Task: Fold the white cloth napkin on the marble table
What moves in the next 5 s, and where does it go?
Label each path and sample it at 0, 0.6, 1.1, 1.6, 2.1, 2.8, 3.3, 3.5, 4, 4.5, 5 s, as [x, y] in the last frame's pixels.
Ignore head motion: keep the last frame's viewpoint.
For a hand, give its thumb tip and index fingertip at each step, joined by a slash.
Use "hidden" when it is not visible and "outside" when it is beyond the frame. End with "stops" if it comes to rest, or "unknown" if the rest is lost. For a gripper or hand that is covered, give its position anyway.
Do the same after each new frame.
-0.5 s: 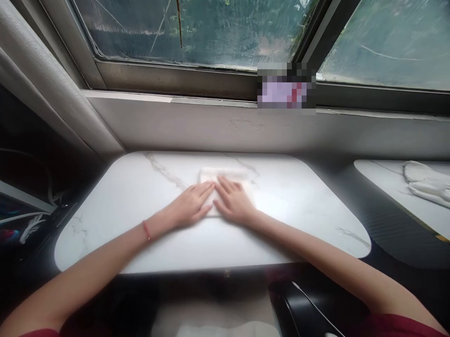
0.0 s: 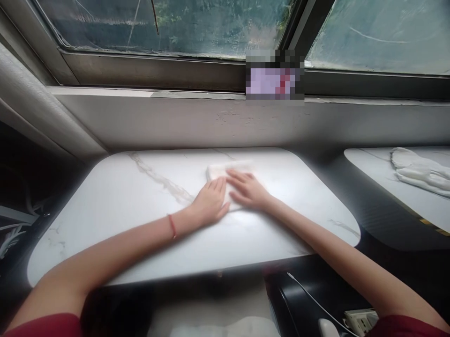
folded white cloth napkin: [231, 187] [236, 155] [247, 172] [290, 237] [274, 204] [249, 159] [247, 158] [259, 166] [313, 220] [283, 162] [274, 179]
left hand: [229, 203]/[225, 182] [233, 165]/[230, 153] [241, 169]/[238, 166] [290, 226]/[283, 224] [269, 191]/[266, 191] [238, 163]/[241, 159] [239, 165]/[239, 165] [249, 176]/[248, 173] [292, 238]/[299, 219] [277, 214]/[280, 197] [276, 198]/[277, 177]
right hand: [229, 192]/[222, 178] [235, 152]/[228, 151] [246, 171]/[237, 164] [294, 237]/[282, 221] [274, 202]/[266, 189] [249, 156]/[244, 151] [257, 155]/[248, 153] [269, 164]/[260, 160] [327, 223]/[312, 204] [287, 164]/[278, 157] [280, 181]/[269, 173]

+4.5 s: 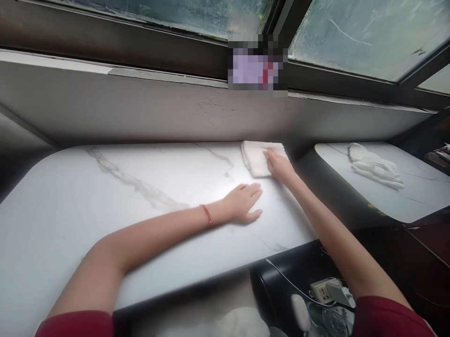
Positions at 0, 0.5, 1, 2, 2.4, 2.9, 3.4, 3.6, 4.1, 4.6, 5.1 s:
folded white cloth napkin: [264, 158] [257, 176] [276, 231] [217, 157] [219, 188] [208, 245] [168, 189] [157, 173] [143, 165] [142, 173] [133, 250]
left hand: [261, 212]/[263, 194] [259, 197]/[261, 174] [279, 246]/[276, 213] [219, 164]/[216, 148] [216, 200]/[217, 177] [204, 241]/[202, 211] [168, 183]/[167, 164] [151, 167]/[151, 152] [136, 158]/[140, 146] [138, 167]/[141, 154] [125, 242]/[128, 212]
right hand: [269, 160]/[260, 152] [262, 178]/[252, 169] [283, 238]/[271, 218] [219, 160]/[215, 150] [219, 193]/[216, 179] [208, 246]/[191, 222] [168, 190]/[158, 172] [153, 175]/[144, 160] [138, 166]/[135, 151] [139, 176]/[137, 160] [126, 254]/[118, 218]

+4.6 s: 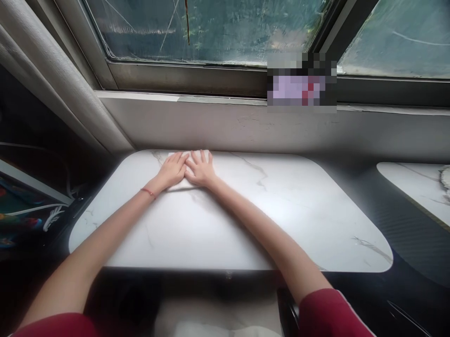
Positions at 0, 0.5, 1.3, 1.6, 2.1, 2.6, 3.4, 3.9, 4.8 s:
folded white cloth napkin: [187, 170] [178, 225] [144, 166] [140, 174] [126, 223] [173, 196] [190, 165] [204, 193] [242, 180]
left hand: [185, 166]/[188, 156] [174, 218]/[177, 197] [142, 159]/[145, 152] [137, 168]/[141, 159] [127, 213]/[129, 195] [173, 191]/[172, 178] [192, 162]/[190, 154] [207, 193]/[203, 178] [247, 178]/[242, 163]
right hand: [185, 173]/[184, 160] [174, 227]/[171, 199] [141, 165]/[142, 155] [136, 174]/[137, 161] [126, 221]/[124, 199] [175, 198]/[170, 182] [193, 167]/[189, 158] [206, 198]/[203, 181] [252, 178]/[245, 165]

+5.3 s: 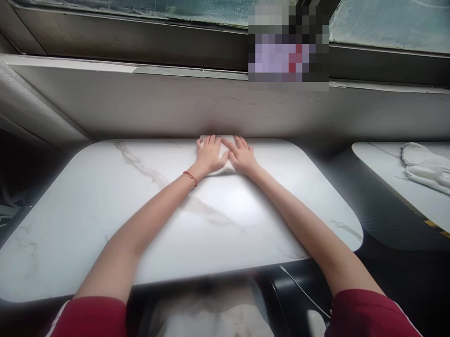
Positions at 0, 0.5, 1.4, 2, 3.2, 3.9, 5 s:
folded white cloth napkin: [221, 154] [224, 164] [255, 183] [259, 153] [305, 217] [290, 152] [292, 217]
left hand: [226, 152]/[222, 142] [232, 164]/[224, 148] [264, 184]/[260, 165] [264, 152]/[259, 140] [322, 225]/[310, 195] [302, 153]/[293, 141] [303, 223]/[295, 195]
right hand: [230, 152]/[224, 141] [235, 163]/[228, 150] [268, 183]/[261, 166] [268, 152]/[261, 140] [325, 219]/[315, 196] [301, 152]/[296, 142] [307, 222]/[303, 197]

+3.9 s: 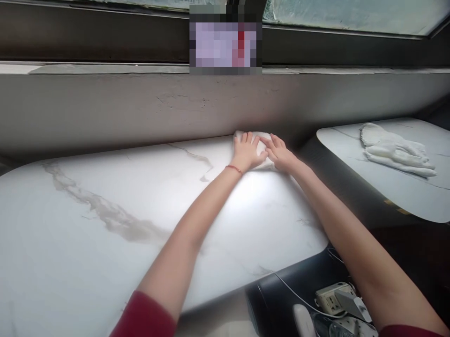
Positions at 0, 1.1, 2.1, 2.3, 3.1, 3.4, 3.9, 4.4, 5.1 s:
folded white cloth napkin: [257, 151] [258, 226] [214, 153] [213, 153] [190, 261] [169, 233] [131, 178] [119, 173] outside
left hand: [266, 151]/[258, 139] [269, 232]/[260, 200] [218, 152]/[214, 141] [217, 154]/[213, 141] [196, 265]/[192, 226] [167, 237]/[163, 205] [129, 181]/[129, 162] [117, 176]/[115, 158] outside
right hand: [266, 150]/[261, 139] [273, 230]/[266, 203] [221, 150]/[219, 139] [221, 151]/[219, 141] [202, 261]/[195, 227] [174, 234]/[166, 201] [136, 179]/[133, 158] [125, 173]/[122, 154] [0, 334]/outside

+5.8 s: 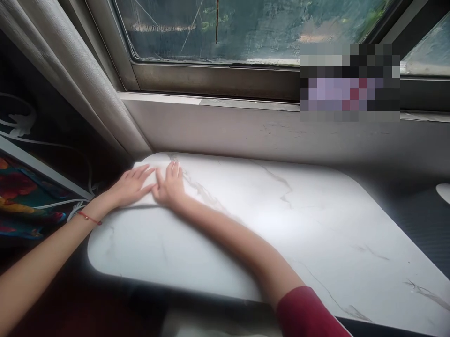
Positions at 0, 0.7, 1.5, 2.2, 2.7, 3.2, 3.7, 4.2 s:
folded white cloth napkin: [151, 184] [167, 173] [173, 265] [203, 186] [212, 176] [227, 227] [241, 219] [246, 171]
left hand: [153, 184]/[154, 170] [168, 173]/[168, 160] [175, 255]/[175, 228] [204, 183]/[201, 167] [214, 173]/[211, 158] [228, 223]/[226, 196] [242, 214]/[241, 190] [248, 167]/[245, 158]
right hand: [156, 185]/[159, 168] [170, 175]/[172, 159] [188, 273]/[180, 246] [206, 191]/[197, 178] [217, 179]/[207, 170] [231, 236]/[222, 212] [243, 226]/[236, 205] [251, 174]/[242, 164]

